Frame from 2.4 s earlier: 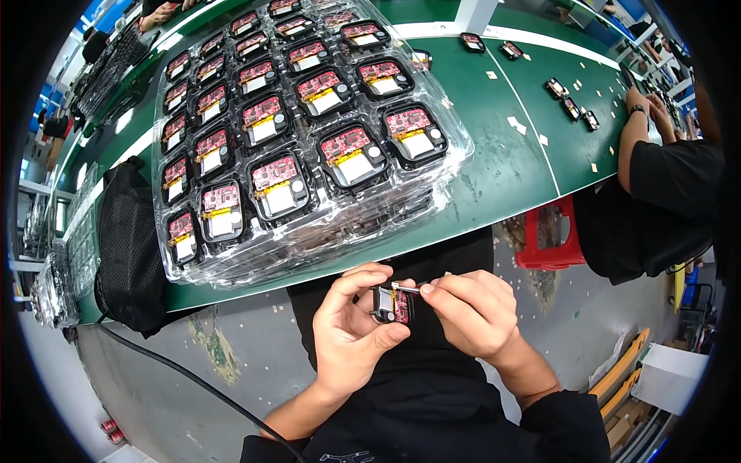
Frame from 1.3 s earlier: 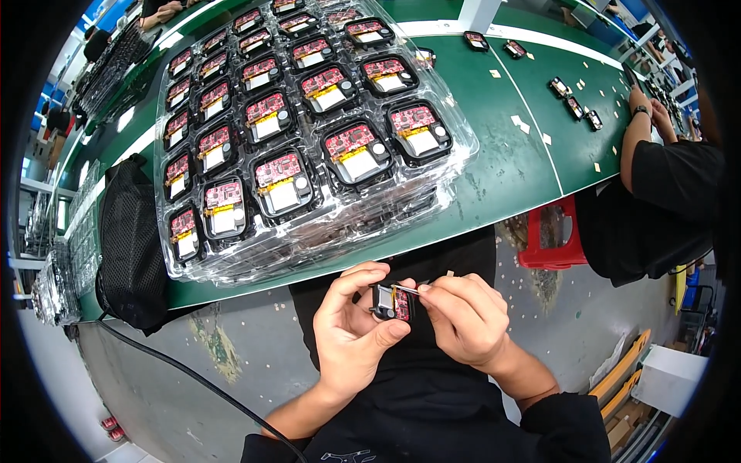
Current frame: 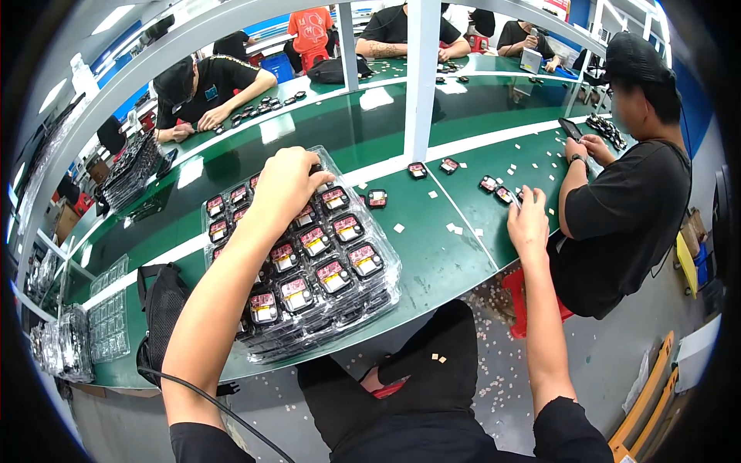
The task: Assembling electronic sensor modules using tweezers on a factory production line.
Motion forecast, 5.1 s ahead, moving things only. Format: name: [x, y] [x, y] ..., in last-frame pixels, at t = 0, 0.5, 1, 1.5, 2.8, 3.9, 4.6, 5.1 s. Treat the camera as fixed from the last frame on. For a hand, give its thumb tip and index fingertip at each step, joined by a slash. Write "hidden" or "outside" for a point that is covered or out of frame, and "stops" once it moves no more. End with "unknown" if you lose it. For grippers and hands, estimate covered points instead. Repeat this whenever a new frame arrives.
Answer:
metal tweezers: [515, 199] [525, 199] [492, 266] [409, 380] [376, 363] hidden [445, 240] [443, 242]
black sensor module with red board: [520, 197] [526, 207] [434, 299] [373, 380] [362, 366] [344, 374] [299, 153] hidden
left hand: [330, 178]/[316, 165] [320, 180]/[321, 172] [366, 289]/[372, 274] [353, 385]/[370, 360] [361, 382]/[357, 356] [351, 406]/[333, 362] [316, 157]/[299, 149] [339, 184]/[336, 160]
right hand: [515, 205]/[528, 188] [525, 207]/[533, 201] [427, 327]/[445, 284] [389, 403]/[374, 363] [390, 369]/[384, 358] [422, 336]/[424, 326] [445, 244]/[443, 237] [444, 250]/[441, 241]

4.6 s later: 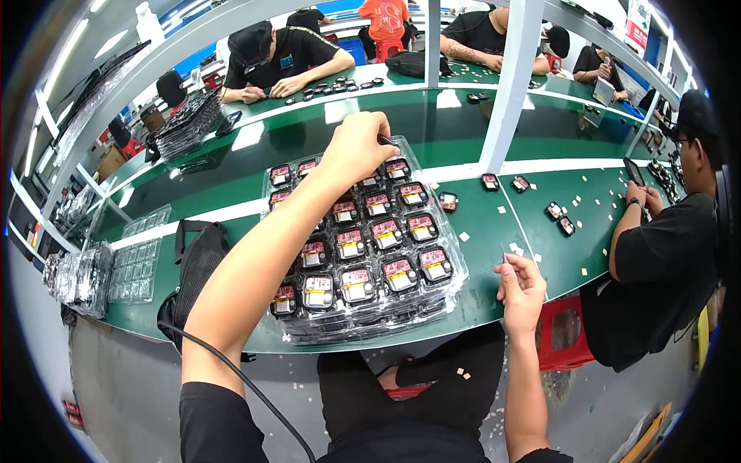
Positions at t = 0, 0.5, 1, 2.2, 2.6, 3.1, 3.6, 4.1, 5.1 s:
metal tweezers: [506, 260] [504, 263] [479, 299] [420, 329] [421, 327] [421, 325] [420, 322] stops
left hand: [398, 149]/[382, 138] [422, 183]/[423, 157] [360, 323]/[424, 274] [361, 298]/[429, 274] [364, 309]/[426, 274] [362, 292]/[430, 274] [359, 301]/[422, 267] [365, 289]/[430, 268] [369, 292]/[421, 257]
right hand: [506, 265]/[504, 257] [503, 271]/[502, 261] [482, 317]/[492, 297] [428, 353]/[433, 345] [426, 352]/[431, 343] [426, 351]/[432, 345] [429, 345]/[435, 338] [428, 345]/[434, 343] [430, 338]/[438, 332]

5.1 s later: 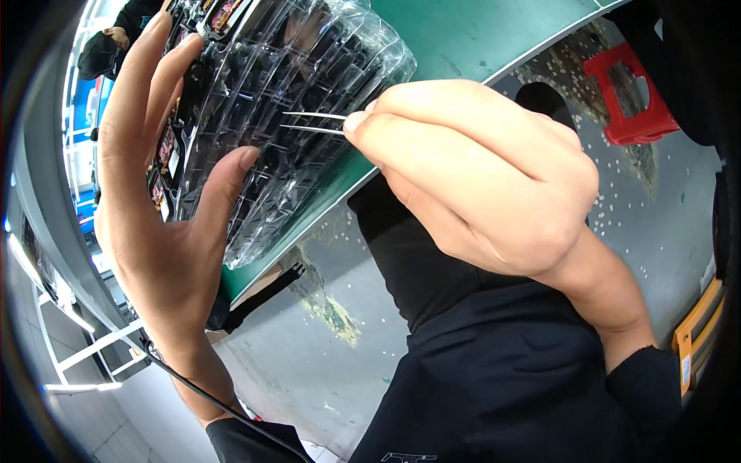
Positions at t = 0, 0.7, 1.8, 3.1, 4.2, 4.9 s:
metal tweezers: [317, 122] [303, 113] [276, 105] outside outside outside
left hand: [229, 147]/[171, 40] [216, 139]/[160, 37] [222, 142]/[159, 37] [321, 370]/[305, 345] [43, 286]/[44, 290] unknown
right hand: [391, 149]/[380, 129] [379, 136]/[365, 119] [352, 136]/[333, 114] [554, 9]/outside outside outside

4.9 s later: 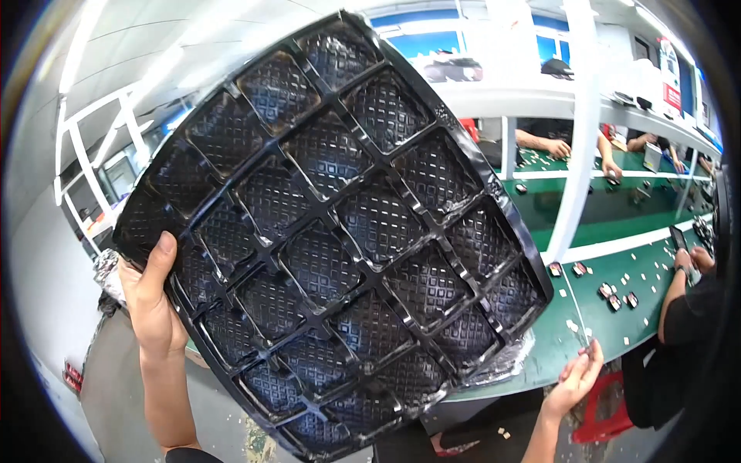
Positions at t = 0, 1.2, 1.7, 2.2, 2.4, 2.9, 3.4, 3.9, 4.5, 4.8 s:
metal tweezers: [582, 343] [615, 317] [604, 352] [481, 450] [478, 432] [460, 424] [462, 424] [462, 425] [459, 428] [456, 427]
black sensor module with red board: [615, 303] [615, 303] [592, 340] [466, 442] [457, 433] [446, 421] stops
black plastic compartment tray: [330, 237] [455, 306] [449, 313] stops
left hand: [163, 235]/[160, 204] [438, 311]/[423, 265] [279, 415]/[289, 422] [447, 434]/[478, 443] [441, 437]/[469, 430] [439, 438]/[441, 413] [447, 442]/[444, 413] stops
right hand: [585, 356]/[594, 340] [609, 323]/[618, 310] [589, 356]/[602, 341] [489, 453]/[476, 432] [478, 443]/[478, 418] [468, 433]/[471, 420] [469, 431]/[471, 420] [469, 432]/[472, 422] [468, 435]/[472, 425] [464, 435]/[467, 425]

